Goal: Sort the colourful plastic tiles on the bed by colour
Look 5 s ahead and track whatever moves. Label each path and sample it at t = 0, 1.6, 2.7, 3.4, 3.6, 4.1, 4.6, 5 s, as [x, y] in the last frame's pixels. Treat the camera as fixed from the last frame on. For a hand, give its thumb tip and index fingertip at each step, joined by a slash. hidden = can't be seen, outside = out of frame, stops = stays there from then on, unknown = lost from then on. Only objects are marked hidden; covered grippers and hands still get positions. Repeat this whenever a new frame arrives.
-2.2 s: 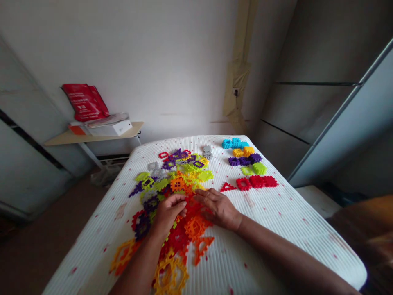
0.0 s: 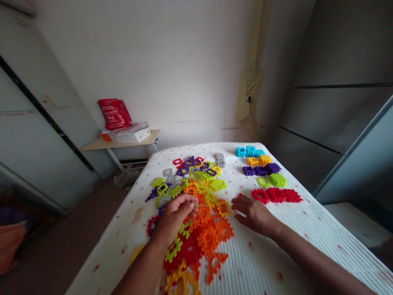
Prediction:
red square frame tile: [178, 161] [187, 184] [201, 207] [204, 216] [205, 217] [209, 223] [213, 222] [212, 223]
left hand: [194, 202]/[196, 201] [186, 190]/[185, 187] [195, 210]/[193, 202] [197, 215]/[199, 214] [197, 217]/[201, 218] [199, 222]/[203, 220] [203, 218]/[203, 220] [205, 218]/[202, 219]

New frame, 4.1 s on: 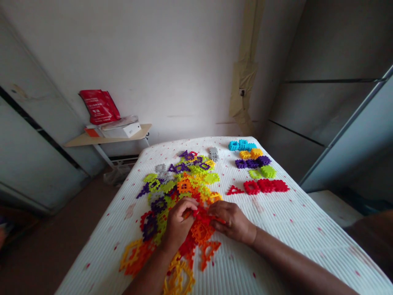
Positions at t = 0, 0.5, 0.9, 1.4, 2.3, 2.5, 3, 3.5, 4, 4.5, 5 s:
red square frame tile: [202, 215] [206, 214] [205, 214] [208, 215] [253, 186] stops
left hand: [192, 214]/[196, 212] [196, 211]/[196, 212] [198, 210]/[196, 211] [201, 211]/[198, 213] [201, 211]/[199, 212] [200, 211]/[199, 212] [200, 211]/[199, 212] [185, 203]/[189, 199] [188, 204]/[188, 207] [190, 203]/[192, 201] [192, 204]/[190, 203]
right hand: [212, 222]/[207, 217] [215, 218]/[213, 218] [210, 225]/[206, 217] [214, 225]/[206, 207] [255, 190]/[248, 177] [255, 190]/[247, 178] [254, 190]/[246, 178] [234, 214]/[234, 215] [231, 216]/[234, 220] [231, 214]/[233, 219] [222, 203]/[219, 203]

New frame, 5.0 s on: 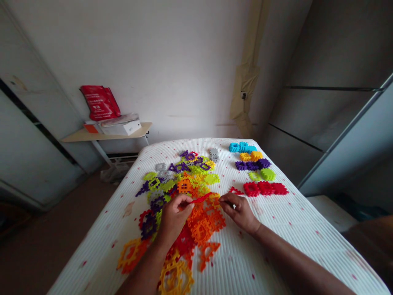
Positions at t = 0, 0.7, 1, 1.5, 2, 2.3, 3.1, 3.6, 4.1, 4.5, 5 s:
red triangle tile: [201, 198] [207, 201] [208, 209] [209, 210] [210, 207] [231, 189] [234, 191] stops
left hand: [192, 204]/[191, 203] [201, 211]/[198, 208] [199, 209]/[199, 206] [202, 214]/[201, 220] [203, 212]/[201, 219] [198, 207]/[198, 206] [199, 207]/[199, 207] [192, 202]/[194, 202] [163, 198]/[167, 197] [172, 201]/[173, 196] [171, 198]/[174, 193]
right hand: [222, 204]/[220, 204] [214, 202]/[217, 204] [216, 210]/[219, 211] [216, 206]/[214, 204] [214, 209]/[209, 205] [234, 191]/[231, 187] [236, 192]/[235, 189] [235, 191]/[235, 188] [226, 208]/[228, 212] stops

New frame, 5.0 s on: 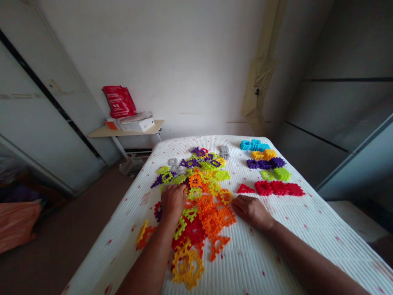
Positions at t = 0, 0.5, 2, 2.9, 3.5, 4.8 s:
red triangle tile: [186, 189] [185, 190] [201, 184] [231, 182] [243, 189] [245, 188]
left hand: [183, 191]/[185, 187] [179, 191]/[184, 190] [194, 191]/[191, 193] [204, 198]/[205, 200] [203, 198]/[205, 200] [191, 210]/[190, 212]
right hand: [235, 204]/[237, 210] [234, 204]/[237, 210] [217, 195]/[214, 193] [231, 188]/[228, 181] [248, 190]/[242, 186] [242, 200]/[240, 200]

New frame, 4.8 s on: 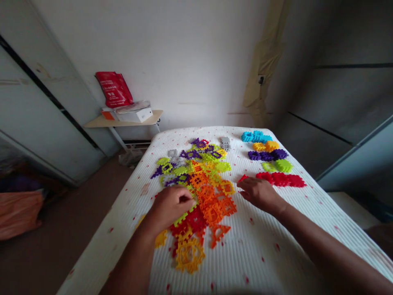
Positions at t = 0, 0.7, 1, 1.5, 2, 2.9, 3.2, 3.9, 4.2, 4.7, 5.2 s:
red square lattice tile: [195, 220] [200, 213] [200, 197] [211, 187] [218, 198] [296, 178] [293, 178] [296, 179] stops
left hand: [192, 201]/[191, 203] [195, 216]/[196, 223] [196, 192]/[200, 191] [206, 187]/[205, 176] [211, 194]/[207, 178] [211, 189]/[204, 176] [211, 189]/[204, 176] [211, 189]/[204, 177] [198, 182]/[194, 171] [160, 218]/[162, 208] [172, 236]/[173, 215]
right hand: [243, 191]/[241, 191] [239, 200]/[243, 206] [239, 199]/[242, 205] [240, 198]/[240, 203] [224, 208]/[218, 189] [288, 182]/[286, 168] [286, 183]/[284, 169] [287, 182]/[285, 169] [283, 187]/[279, 180] [240, 232]/[232, 225] [209, 213]/[204, 208]

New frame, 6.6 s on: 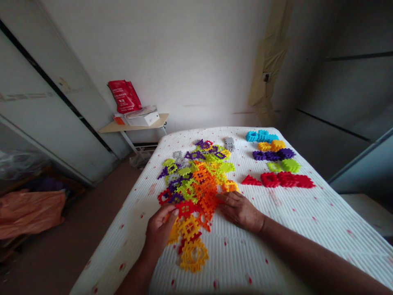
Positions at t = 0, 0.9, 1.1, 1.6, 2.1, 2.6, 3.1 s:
red square window tile: [185, 209] [215, 202] [219, 201] [296, 171] [298, 176] [300, 176] [305, 179]
left hand: [177, 210]/[178, 209] [211, 200]/[209, 199] [210, 201]/[209, 197] [207, 202]/[205, 198] [206, 201]/[204, 198] [205, 201]/[204, 198] [191, 204]/[196, 202]
right hand: [222, 210]/[220, 209] [220, 212]/[215, 196] [224, 209]/[218, 192] [291, 178]/[287, 165] [295, 180]/[288, 167] [296, 180]/[288, 168] [264, 195]/[258, 192]

